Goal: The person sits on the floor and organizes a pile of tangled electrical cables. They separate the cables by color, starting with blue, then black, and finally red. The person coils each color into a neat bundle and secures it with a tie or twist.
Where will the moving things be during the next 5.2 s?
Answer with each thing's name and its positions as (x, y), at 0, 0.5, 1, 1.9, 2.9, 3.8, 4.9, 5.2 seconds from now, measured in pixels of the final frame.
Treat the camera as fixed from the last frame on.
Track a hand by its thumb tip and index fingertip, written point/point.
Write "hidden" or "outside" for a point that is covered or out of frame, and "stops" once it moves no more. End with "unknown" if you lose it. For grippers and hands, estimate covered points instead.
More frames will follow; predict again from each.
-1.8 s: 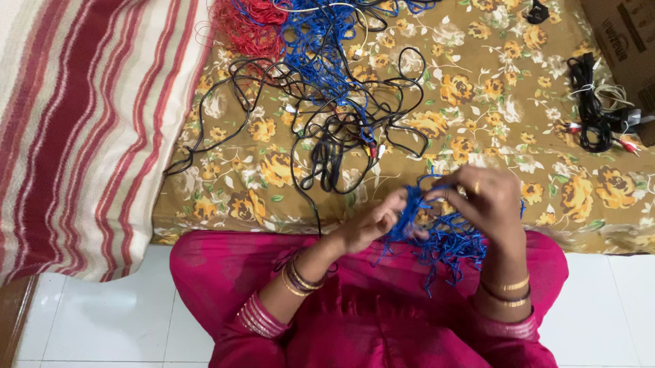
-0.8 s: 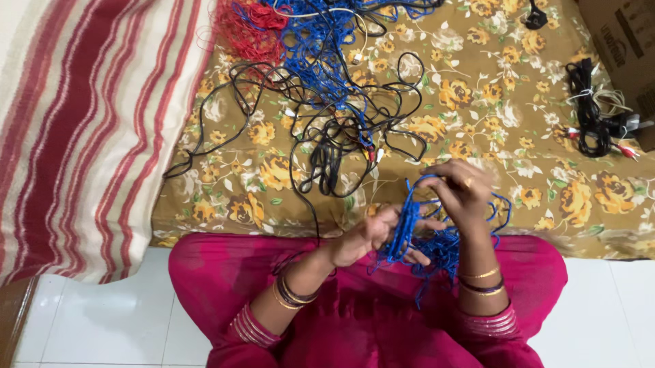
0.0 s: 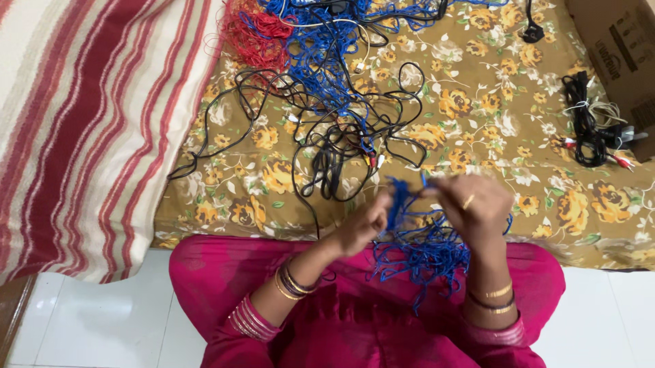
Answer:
blue cable: (398, 204) (334, 149) (400, 206) (376, 181) (368, 172) (351, 169) (390, 213) (359, 184)
left hand: (377, 220)/(411, 189) (285, 167)/(337, 119) (371, 216)/(414, 182) (390, 216)/(388, 170) (366, 196)/(377, 153) (359, 191)/(358, 150) (392, 240)/(401, 200) (339, 201)/(364, 158)
right hand: (433, 186)/(436, 183) (385, 227)/(378, 211) (433, 164)/(440, 161) (439, 181)/(444, 174) (404, 217)/(401, 213) (404, 235)/(398, 228) (422, 196)/(424, 195) (390, 211)/(383, 202)

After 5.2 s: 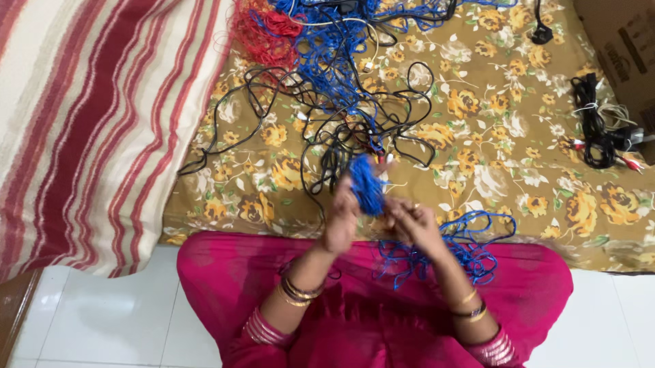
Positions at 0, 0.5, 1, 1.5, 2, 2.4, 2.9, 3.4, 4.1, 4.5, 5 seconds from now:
blue cable: (365, 185) (382, 201) (350, 177) (389, 199) (358, 169) (358, 174) (393, 226) (345, 158) (367, 172) (360, 163) (381, 200)
left hand: (346, 201)/(371, 159) (372, 219)/(390, 177) (292, 176)/(355, 152) (364, 218)/(401, 180) (286, 178)/(358, 141) (359, 208)/(361, 157) (335, 200)/(416, 223) (334, 175)/(347, 132) (306, 171)/(377, 150) (356, 191)/(368, 150) (327, 189)/(402, 183)
right hand: (397, 213)/(389, 203) (431, 210)/(438, 204) (381, 221)/(372, 234) (447, 203)/(464, 204) (369, 237)/(358, 224) (411, 235)/(412, 227) (409, 201)/(414, 195) (395, 257)/(394, 252) (394, 216)/(389, 219) (417, 248)/(411, 237) (411, 217)/(407, 202)

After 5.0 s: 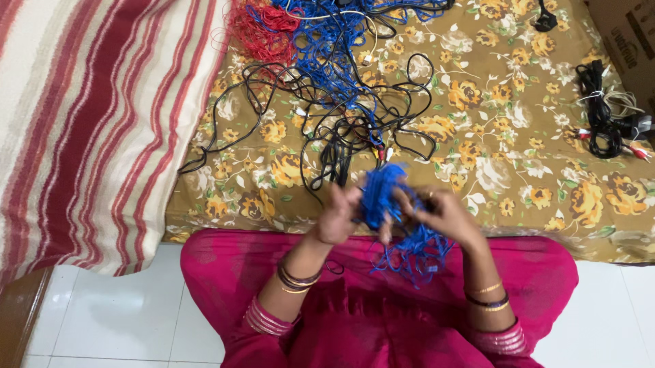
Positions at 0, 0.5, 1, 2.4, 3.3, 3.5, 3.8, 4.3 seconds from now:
blue cable: (381, 195) (345, 152) (333, 152) (339, 163) (285, 149) (277, 148) (330, 155) (375, 176)
left hand: (325, 186)/(402, 179) (337, 156)/(356, 129) (291, 148)/(338, 125) (360, 181)/(353, 156) (309, 152)/(288, 132) (300, 148)/(278, 130) (355, 173)/(342, 145) (376, 199)/(387, 162)
right hand: (412, 211)/(409, 196) (425, 223)/(423, 220) (406, 244)/(408, 237) (477, 192)/(485, 185) (565, 207)/(570, 205) (637, 225)/(637, 235) (465, 206)/(471, 185) (439, 205)/(428, 200)

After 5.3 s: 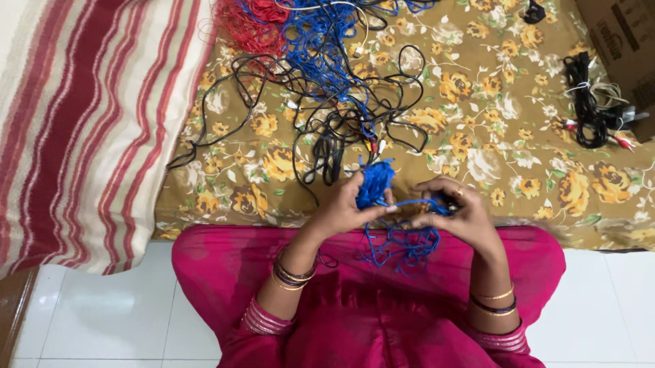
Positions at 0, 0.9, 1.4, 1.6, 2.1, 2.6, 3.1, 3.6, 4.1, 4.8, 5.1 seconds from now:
blue cable: (375, 184) (407, 208) (279, 174) (234, 161) (344, 162) (387, 206) (365, 167) (337, 182) (310, 160) (381, 171) (402, 193)
left hand: (389, 209)/(388, 177) (411, 237)/(398, 213) (304, 195)/(295, 165) (266, 168)/(245, 143) (366, 179)/(356, 153) (352, 199)/(411, 197) (387, 204)/(376, 164) (322, 186)/(342, 167) (296, 166)/(315, 142) (401, 187)/(393, 163) (406, 214)/(413, 187)
right hand: (418, 215)/(420, 190) (403, 214)/(399, 196) (569, 176)/(580, 189) (611, 198)/(625, 212) (406, 223)/(397, 215) (411, 177)/(409, 173) (428, 240)/(401, 231) (405, 225)/(406, 220) (452, 211)/(451, 201) (430, 203)/(429, 198) (434, 187)/(434, 182)

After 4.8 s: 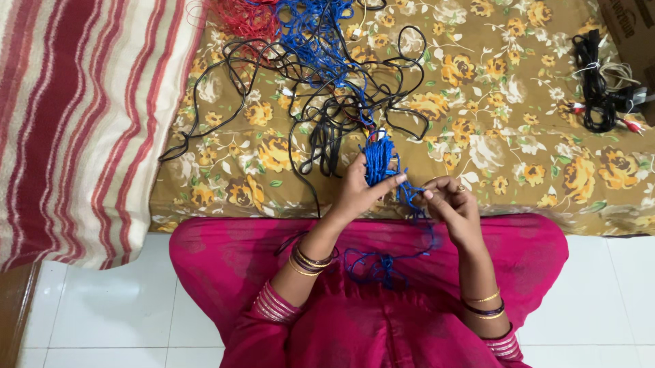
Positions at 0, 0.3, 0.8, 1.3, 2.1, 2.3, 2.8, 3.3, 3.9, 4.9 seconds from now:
blue cable: (379, 162) (400, 184) (321, 143) (350, 151) (359, 157) (360, 159) (349, 150) (308, 131) (352, 155) (329, 136)
left hand: (399, 178)/(391, 153) (404, 205)/(411, 178) (338, 153)/(334, 134) (369, 164)/(363, 139) (385, 170)/(375, 148) (384, 171)/(375, 149) (377, 162)/(365, 143) (333, 136)/(318, 120) (374, 170)/(371, 145) (304, 146)/(336, 113)
right hand: (430, 193)/(428, 188) (433, 178)/(434, 172) (447, 240)/(440, 239) (455, 195)/(450, 186) (387, 194)/(391, 185) (384, 193)/(393, 183) (386, 223)/(385, 213) (410, 283)/(412, 277) (434, 192)/(429, 188) (407, 249)/(393, 236)

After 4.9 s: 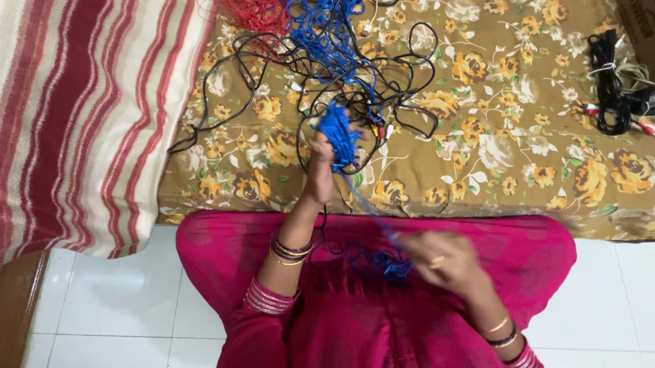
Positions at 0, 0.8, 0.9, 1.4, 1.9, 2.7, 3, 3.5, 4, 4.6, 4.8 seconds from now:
blue cable: (339, 136) (323, 128) (349, 138) (357, 161) (387, 158) (302, 137) (347, 153) (340, 126) (414, 211) (404, 201) (393, 213)
left hand: (314, 145)/(347, 113) (321, 152)/(326, 104) (351, 167)/(360, 133) (308, 167)/(379, 147) (401, 183)/(390, 167) (274, 139)/(303, 111) (327, 150)/(359, 131) (356, 143)/(351, 115) (401, 219)/(432, 206) (382, 206)/(414, 199) (350, 185)/(414, 214)
right hand: (414, 251)/(401, 238) (392, 250)/(380, 231) (416, 236)/(401, 218) (399, 205)/(397, 188) (488, 202)/(485, 209) (410, 279)/(400, 255) (419, 214)/(419, 184) (391, 238)/(382, 224) (427, 174)/(433, 167) (442, 186)/(451, 181) (411, 191)/(407, 186)

